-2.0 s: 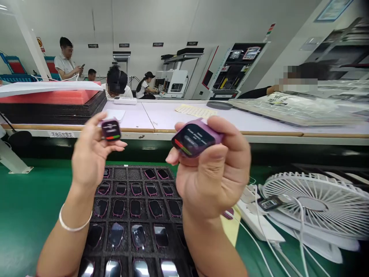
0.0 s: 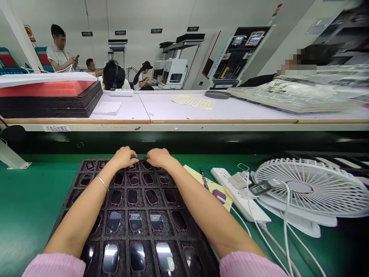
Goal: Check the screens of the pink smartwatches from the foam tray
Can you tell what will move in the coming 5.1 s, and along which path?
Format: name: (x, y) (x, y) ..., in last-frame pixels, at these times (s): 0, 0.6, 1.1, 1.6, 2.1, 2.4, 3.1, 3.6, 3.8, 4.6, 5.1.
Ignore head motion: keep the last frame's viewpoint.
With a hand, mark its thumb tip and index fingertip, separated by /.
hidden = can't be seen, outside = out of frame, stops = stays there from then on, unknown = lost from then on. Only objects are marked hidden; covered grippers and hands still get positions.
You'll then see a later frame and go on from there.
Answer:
pink smartwatch: (130, 164) (126, 164) (121, 164) hidden hidden hidden hidden hidden hidden hidden hidden
pink smartwatch: hidden (145, 157) (120, 146) (117, 155) (120, 160) stops
pink smartwatch: hidden (154, 158) (133, 149) (133, 157) (135, 157) (137, 159) (140, 161) stops
left hand: (135, 163)/(132, 157) (151, 158)/(146, 155) (129, 150)/(127, 137) (125, 158)/(122, 143) (127, 163)/(125, 147) (126, 164)/(124, 148) stops
right hand: (142, 162)/(142, 157) (151, 160)/(151, 159) (134, 153)/(129, 140) (137, 158)/(129, 148) (139, 161)/(132, 149) (141, 163)/(133, 150) (147, 165)/(135, 152) stops

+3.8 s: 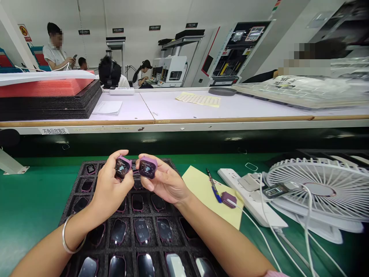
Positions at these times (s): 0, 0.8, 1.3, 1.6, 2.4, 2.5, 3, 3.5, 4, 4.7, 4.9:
pink smartwatch: (122, 168) (122, 167) (124, 167) (123, 162) (129, 162) (130, 162) (131, 163) (130, 164) (130, 161) (131, 165) (131, 165)
pink smartwatch: (148, 168) (147, 168) (147, 169) (140, 160) (147, 160) (147, 161) stops
left hand: (129, 170)/(127, 153) (130, 171)/(127, 154) (132, 171)/(128, 154) (133, 164)/(125, 149) (131, 159)/(129, 152) (133, 162)/(129, 153) (133, 166)/(131, 154) (135, 165)/(130, 156) (133, 169)/(129, 151) (130, 162)/(130, 155) (131, 163)/(131, 155)
right hand: (155, 172)/(141, 157) (154, 172)/(139, 157) (155, 173)/(139, 158) (146, 161)/(137, 152) (147, 160)/(143, 151) (146, 162)/(142, 153) (145, 163)/(142, 154) (145, 166)/(142, 154) (145, 170)/(142, 152) (147, 162)/(143, 154) (148, 160)/(142, 154)

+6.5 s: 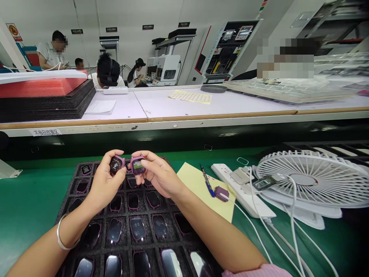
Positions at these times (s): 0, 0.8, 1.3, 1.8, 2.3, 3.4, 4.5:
pink smartwatch: (116, 164) (118, 165) (118, 167) (120, 161) (124, 163) stops
right hand: (138, 160)/(132, 157) (138, 161)/(132, 158) (137, 161)/(132, 158) (141, 155)/(135, 153) (143, 149)/(136, 152) (138, 168)/(136, 153) (138, 166)/(135, 154)

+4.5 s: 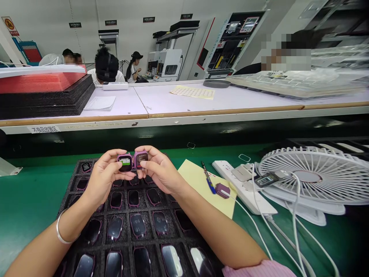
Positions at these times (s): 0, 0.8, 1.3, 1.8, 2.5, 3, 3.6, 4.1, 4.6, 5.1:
pink smartwatch: (125, 162) (124, 160) (122, 163) (120, 169) (119, 143) (131, 147) stops
pink smartwatch: (141, 160) (141, 157) (149, 186) (154, 165) (160, 144) (153, 148) (154, 148) (153, 149) stops
right hand: (138, 163)/(135, 152) (138, 162)/(136, 149) (147, 202)/(141, 166) unknown

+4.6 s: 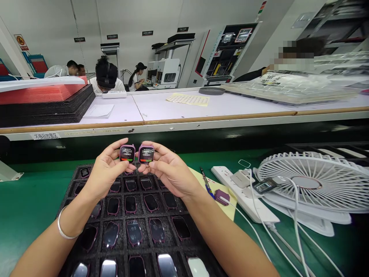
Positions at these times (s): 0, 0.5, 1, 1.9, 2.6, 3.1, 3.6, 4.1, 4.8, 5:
left hand: (133, 161)/(127, 139) (134, 164)/(127, 143) (136, 164)/(128, 143) (132, 163)/(133, 145) (128, 157)/(124, 137) (133, 159)/(124, 138) (135, 164)/(127, 140) (135, 162)/(128, 143) (135, 159)/(129, 147) (134, 159)/(129, 146)
right hand: (147, 165)/(142, 144) (145, 167)/(140, 146) (145, 168)/(142, 145) (145, 164)/(143, 148) (151, 152)/(144, 141) (147, 163)/(144, 141) (148, 163)/(144, 143) (148, 163)/(145, 144) (146, 159)/(143, 148) (146, 161)/(144, 147)

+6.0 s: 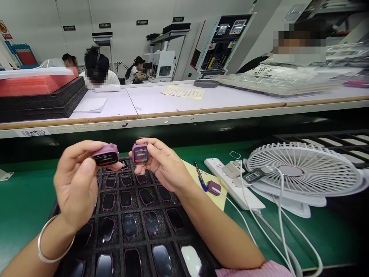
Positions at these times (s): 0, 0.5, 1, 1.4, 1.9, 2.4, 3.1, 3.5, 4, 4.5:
pink smartwatch: (105, 155) (116, 145) (126, 152) (91, 245) (95, 252) (98, 259) (119, 148) (119, 152) (133, 154) (137, 162)
pink smartwatch: (141, 153) (141, 151) (143, 152) (141, 154) (140, 157) (141, 155) (136, 154) (140, 155) (149, 151) (152, 159)
left hand: (97, 152)/(102, 147) (124, 156)/(113, 133) (129, 165)/(125, 139) (82, 238)/(108, 213) outside outside/(109, 241) (123, 155)/(118, 138) (123, 151)/(118, 144) (137, 161)/(136, 150) (142, 166)/(136, 152)
right hand: (144, 144)/(137, 144) (144, 139)/(137, 142) (145, 140)/(138, 142) (144, 142)/(137, 145) (143, 143)/(136, 147) (143, 142)/(136, 146) (135, 158)/(134, 145) (135, 154)/(136, 148) (150, 160)/(145, 147) (154, 166)/(145, 156)

